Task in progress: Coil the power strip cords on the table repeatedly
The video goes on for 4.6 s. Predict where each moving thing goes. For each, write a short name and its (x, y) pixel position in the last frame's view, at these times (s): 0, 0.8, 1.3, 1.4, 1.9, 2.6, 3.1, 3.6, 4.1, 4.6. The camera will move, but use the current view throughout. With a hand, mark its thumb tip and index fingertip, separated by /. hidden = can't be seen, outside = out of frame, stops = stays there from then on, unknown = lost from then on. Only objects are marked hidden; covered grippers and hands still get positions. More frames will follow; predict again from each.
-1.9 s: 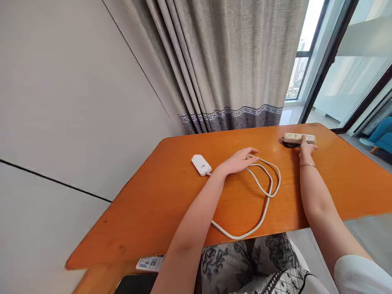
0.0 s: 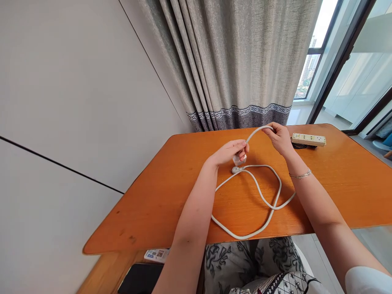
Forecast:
white power strip with blue sockets and white cord: (239, 159) (225, 144) (235, 165) (240, 168) (243, 177) (247, 175) (253, 170) (249, 163) (250, 162) (242, 157)
left hand: (251, 143)/(246, 152) (222, 120)/(226, 125) (252, 137)/(249, 145) (252, 138)/(250, 146) (249, 132)/(250, 149) (240, 118)/(239, 138) (247, 125)/(248, 140) (217, 121)/(222, 131) (208, 118)/(214, 129) (192, 118)/(200, 126)
right hand: (261, 126)/(262, 133) (255, 146)/(249, 145) (253, 141)/(249, 141) (256, 138)/(252, 137) (257, 132)/(258, 133) (258, 131)/(251, 133) (269, 118)/(260, 119) (253, 133)/(250, 126) (256, 144)/(255, 138) (256, 152)/(250, 144)

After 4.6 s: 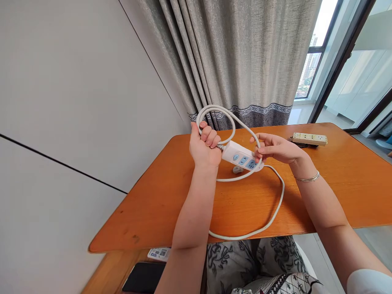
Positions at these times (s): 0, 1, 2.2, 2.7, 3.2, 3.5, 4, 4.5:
white power strip with blue sockets and white cord: (242, 157) (218, 142) (232, 155) (242, 175) (247, 170) (234, 152) (224, 148) (231, 155)
left hand: (192, 119)/(201, 127) (171, 124)/(189, 128) (226, 121)/(226, 135) (242, 130)/(238, 145) (214, 114)/(221, 133) (172, 109)/(188, 126) (176, 110)/(194, 126) (209, 110)/(218, 130)
right hand: (256, 152)/(250, 143) (242, 151)/(234, 140) (257, 159)/(253, 149) (265, 129)/(262, 127) (263, 146)/(255, 139) (266, 139)/(257, 136) (257, 143)/(255, 141) (245, 161)/(249, 162)

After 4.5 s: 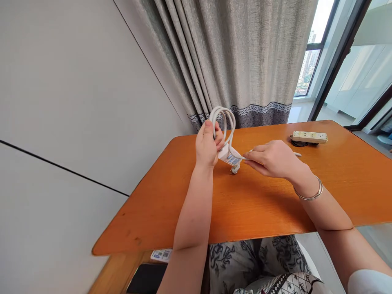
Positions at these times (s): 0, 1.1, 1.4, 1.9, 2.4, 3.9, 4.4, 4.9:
white power strip with blue sockets and white cord: (230, 155) (254, 179) (253, 181) (253, 180) (254, 175) (237, 150) (235, 138) (235, 137)
left hand: (206, 111)/(216, 130) (238, 129)/(244, 144) (240, 133)/(247, 143) (241, 131)/(243, 147) (226, 125)/(228, 138) (188, 119)/(207, 132) (232, 127)/(235, 139) (238, 130)/(235, 140)
right hand: (244, 161)/(249, 162) (257, 133)/(255, 139) (256, 129)/(259, 140) (259, 127)/(256, 139) (262, 127)/(257, 133) (250, 151)/(247, 149) (244, 166)/(242, 165) (235, 165)/(239, 142)

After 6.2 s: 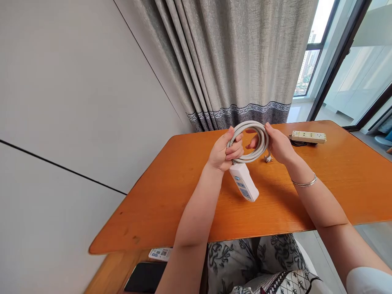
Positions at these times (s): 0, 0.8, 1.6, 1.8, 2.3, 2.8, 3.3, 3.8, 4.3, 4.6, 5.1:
white power strip with blue sockets and white cord: (244, 181) (244, 160) (230, 146) (241, 152) (254, 176) (256, 178) (242, 160) (243, 145) (251, 139) (251, 141) (256, 137)
left hand: (230, 124)/(235, 141) (195, 110)/(210, 126) (223, 117)/(225, 132) (236, 123)/(237, 137) (238, 124)/(245, 138) (224, 117)/(245, 134) (210, 112)/(217, 129) (226, 122)/(224, 136) (239, 131)/(244, 133) (240, 133)/(244, 135) (247, 133)/(245, 133)
right hand: (263, 120)/(248, 136) (244, 140)/(241, 144) (245, 173)/(236, 156) (249, 169)/(235, 157) (262, 124)/(262, 115) (254, 124)/(251, 137) (242, 175)/(241, 164) (249, 148)/(246, 134) (262, 130)/(245, 124) (253, 131)/(249, 133) (258, 124)/(254, 122)

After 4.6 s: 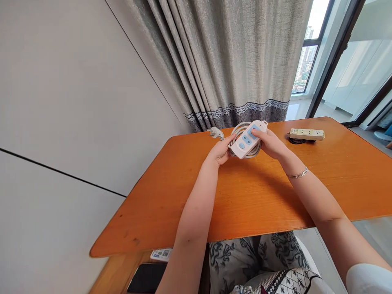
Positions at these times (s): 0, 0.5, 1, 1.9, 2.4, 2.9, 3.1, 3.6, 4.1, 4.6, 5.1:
white power strip with blue sockets and white cord: (249, 140) (253, 136) (250, 140) (260, 127) (261, 127) (266, 126) (264, 128) (259, 132) (274, 149) (332, 160) (331, 159)
left hand: (238, 132)/(241, 135) (244, 132)/(242, 132) (234, 122)/(246, 131) (237, 125)/(251, 132) (250, 133)/(248, 139) (254, 134)/(250, 136) (246, 134)/(247, 141) (239, 139)/(242, 141) (252, 148)/(256, 150) (262, 168)/(261, 164) (265, 174)/(265, 170)
right hand: (249, 129)/(246, 132) (255, 123)/(250, 121) (252, 128)/(250, 134) (267, 114)/(265, 125) (274, 117)/(265, 128) (280, 118)/(269, 128) (278, 122)/(266, 130) (266, 123)/(261, 131) (281, 146)/(279, 144) (338, 154)/(336, 155) (341, 155)/(344, 154)

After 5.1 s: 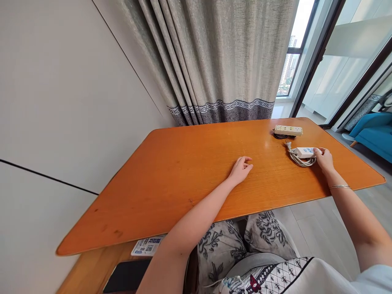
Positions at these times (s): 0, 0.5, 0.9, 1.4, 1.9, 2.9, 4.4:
white power strip with blue sockets and white cord: (306, 153) (309, 153) (309, 153) (309, 153) (309, 153) hidden (255, 141)
left hand: (251, 165)/(251, 161) (245, 160)/(247, 157) (238, 160)/(239, 158) (241, 163)/(242, 159) (240, 164)/(242, 160) (241, 165)/(242, 161) (226, 159)/(229, 152)
right hand: (314, 149)/(317, 148) (271, 149)/(270, 141) (241, 168)/(239, 159) (242, 171)/(239, 159) (244, 171)/(240, 161) unknown

